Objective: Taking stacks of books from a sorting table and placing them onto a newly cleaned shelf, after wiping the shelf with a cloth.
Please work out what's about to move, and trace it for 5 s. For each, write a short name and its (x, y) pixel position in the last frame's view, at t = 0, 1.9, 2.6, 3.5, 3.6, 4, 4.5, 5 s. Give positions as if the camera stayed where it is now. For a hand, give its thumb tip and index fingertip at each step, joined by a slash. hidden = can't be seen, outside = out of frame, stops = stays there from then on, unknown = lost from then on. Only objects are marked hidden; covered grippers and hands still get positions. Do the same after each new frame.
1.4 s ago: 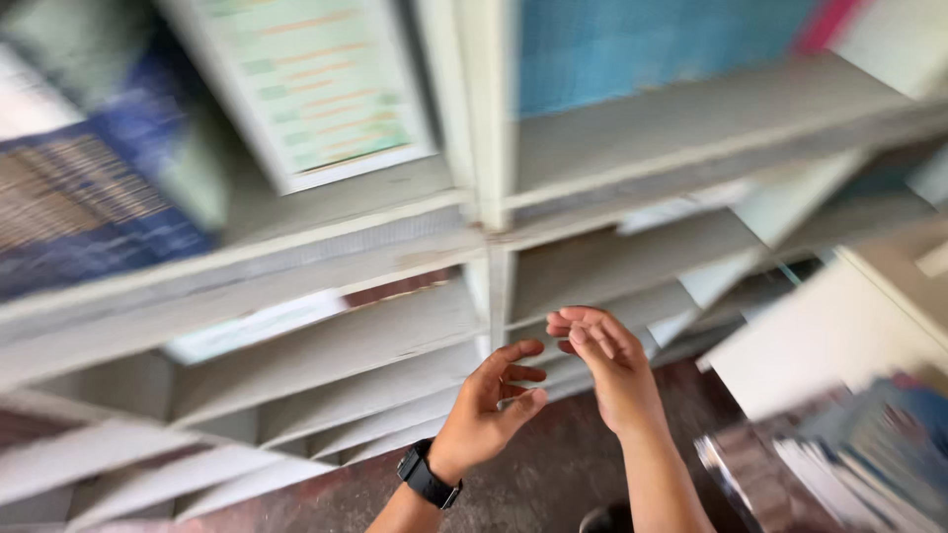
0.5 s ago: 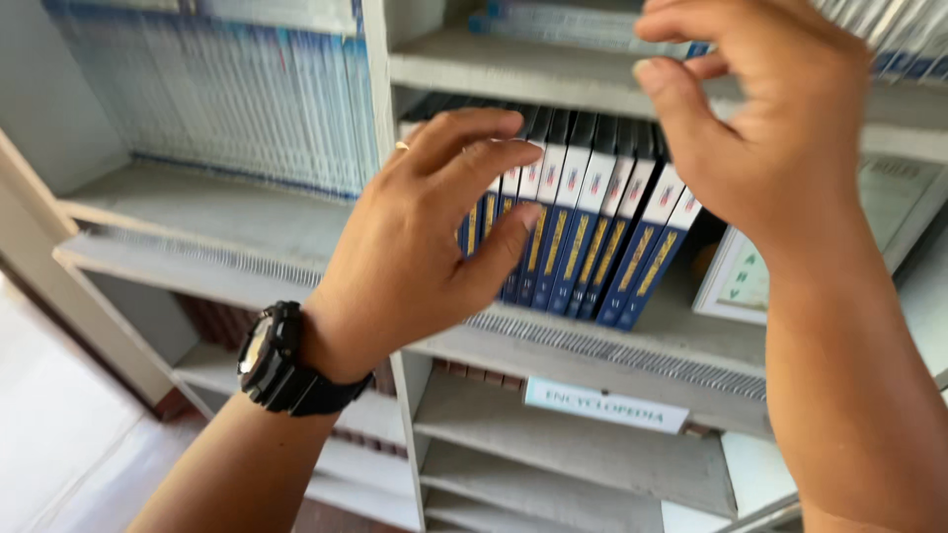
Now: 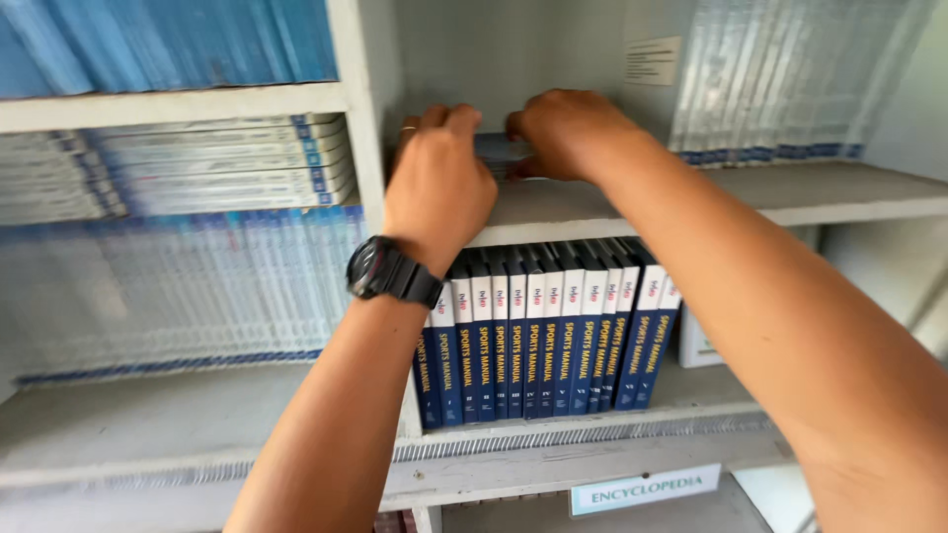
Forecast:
thin stack of blue textbooks: (499, 152) hidden outside outside outside outside outside hidden
left hand: (461, 166)/(479, 123) (598, 319)/(593, 234) outside outside outside outside outside outside

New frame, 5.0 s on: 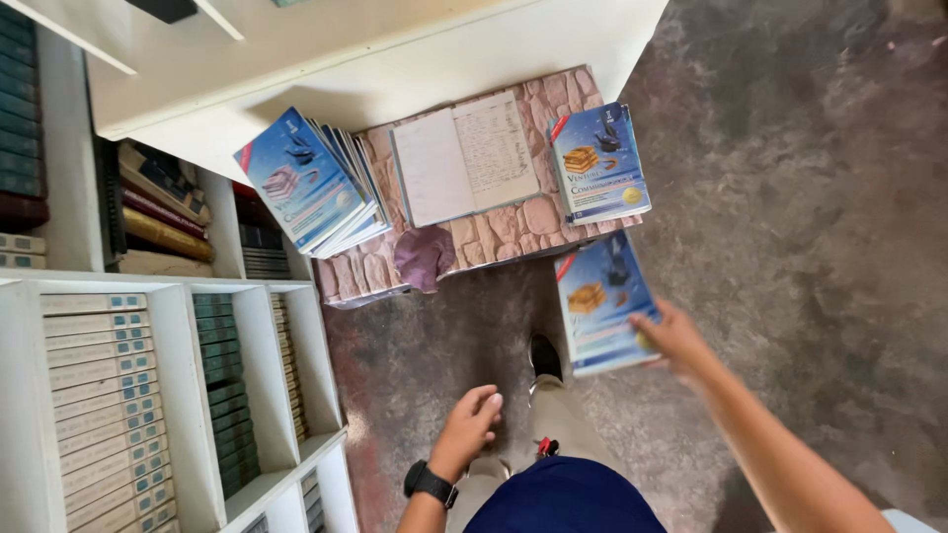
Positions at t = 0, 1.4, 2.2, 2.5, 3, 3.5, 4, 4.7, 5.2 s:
thin stack of blue textbooks: (606, 303) (536, 340) hidden hidden hidden hidden hidden hidden hidden
left hand: (499, 405)/(501, 396) outside outside unknown
right hand: (624, 321)/(626, 309) outside outside unknown

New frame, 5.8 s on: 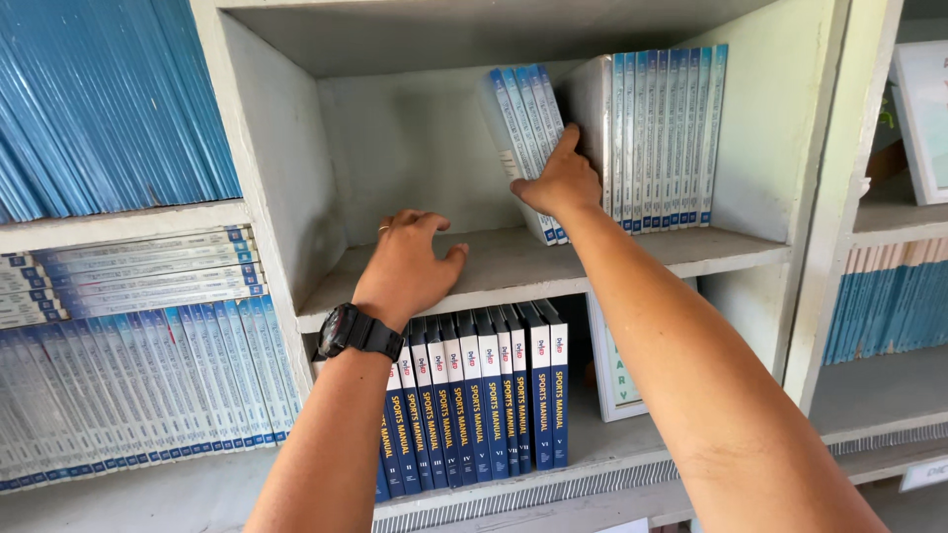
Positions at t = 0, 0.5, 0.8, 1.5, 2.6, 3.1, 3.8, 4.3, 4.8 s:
medium stack of blue textbooks: (529, 151) (537, 146) (519, 148) (536, 150) outside outside hidden hidden hidden
left hand: (468, 254)/(452, 231) (469, 240)/(453, 215) (469, 262)/(462, 217) (480, 236)/(462, 201) outside outside unknown
right hand: (517, 187)/(577, 132) (526, 174)/(590, 137) (503, 180)/(584, 127) (522, 177)/(606, 126) outside outside unknown

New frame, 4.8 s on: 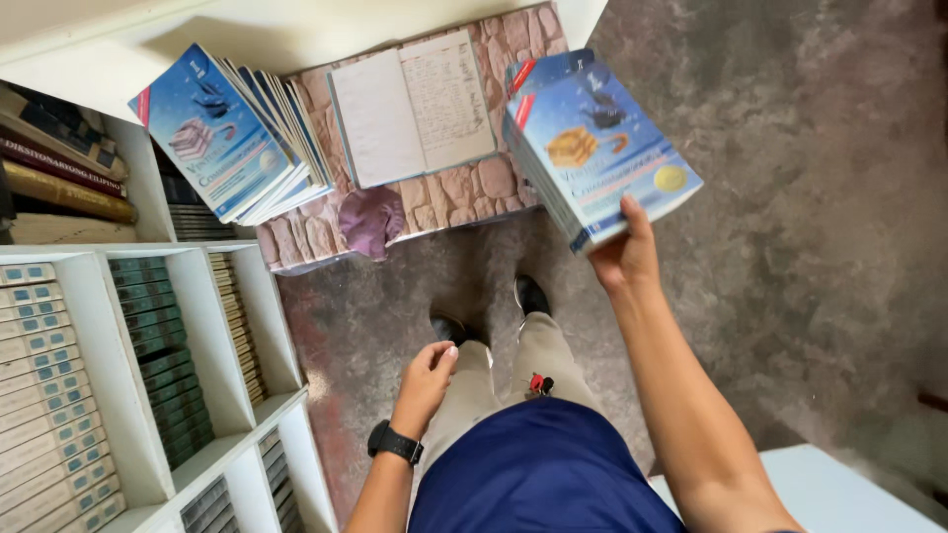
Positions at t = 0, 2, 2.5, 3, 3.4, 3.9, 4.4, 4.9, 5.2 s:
right hand: (624, 179)/(616, 181) outside outside outside outside unknown

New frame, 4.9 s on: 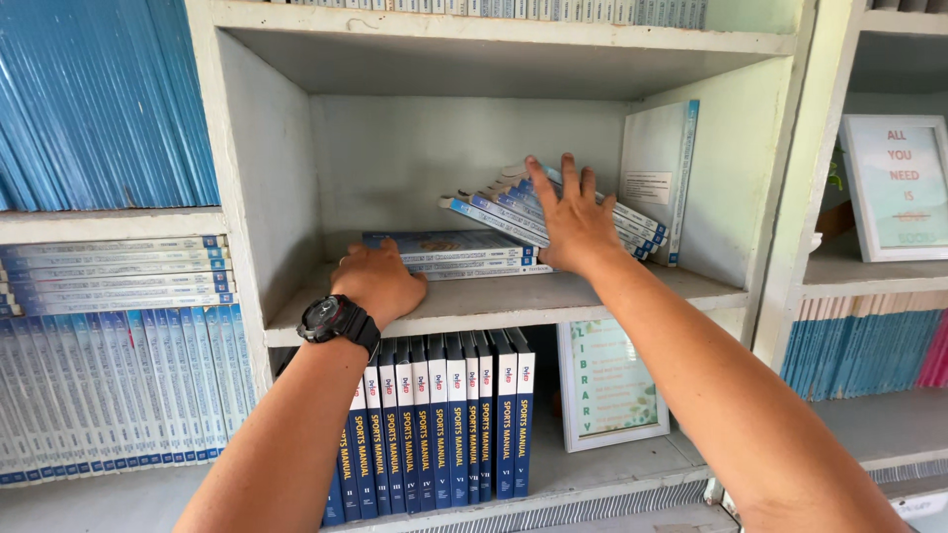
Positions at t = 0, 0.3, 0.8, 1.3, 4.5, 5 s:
left hand: (395, 269)/(378, 257) (395, 261)/(371, 264) (422, 272)/(388, 259) (453, 277)/(446, 254) unknown
right hand: (542, 263)/(528, 160) (535, 260)/(530, 149) (543, 264)/(552, 152) (537, 248)/(550, 133) unknown

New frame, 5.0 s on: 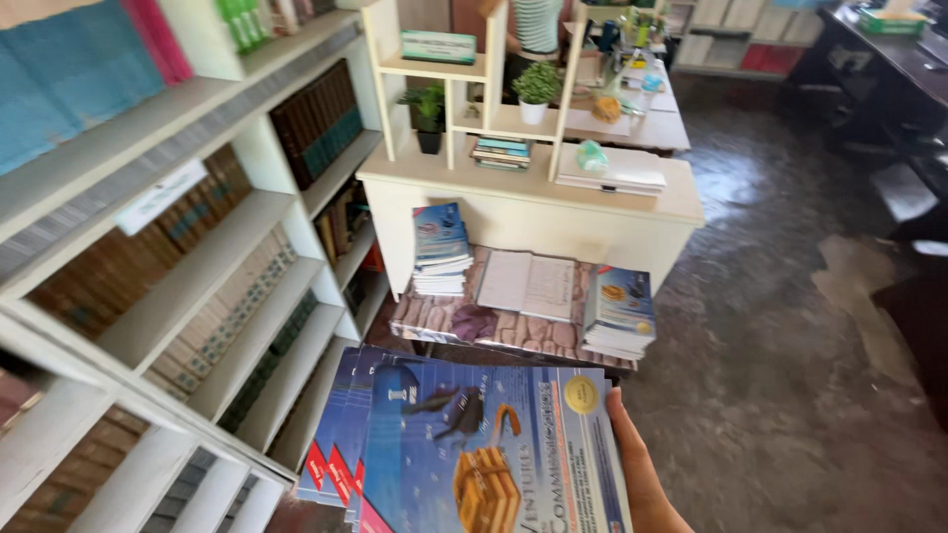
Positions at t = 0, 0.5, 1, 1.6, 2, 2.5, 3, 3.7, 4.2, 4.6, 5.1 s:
thick stack of blue textbooks: (477, 452) (553, 430) (586, 372) (648, 315) (656, 294) (638, 283) (636, 291) (619, 260) hidden hidden hidden
right hand: (610, 400)/(538, 426) (655, 419)/(590, 422) (661, 375)/(625, 395) (734, 366)/(669, 361) (667, 329)/(659, 335) (636, 312)/(633, 324) (629, 316)/(631, 348) (577, 266)/(576, 255) (361, 347)/(339, 337) outside outside

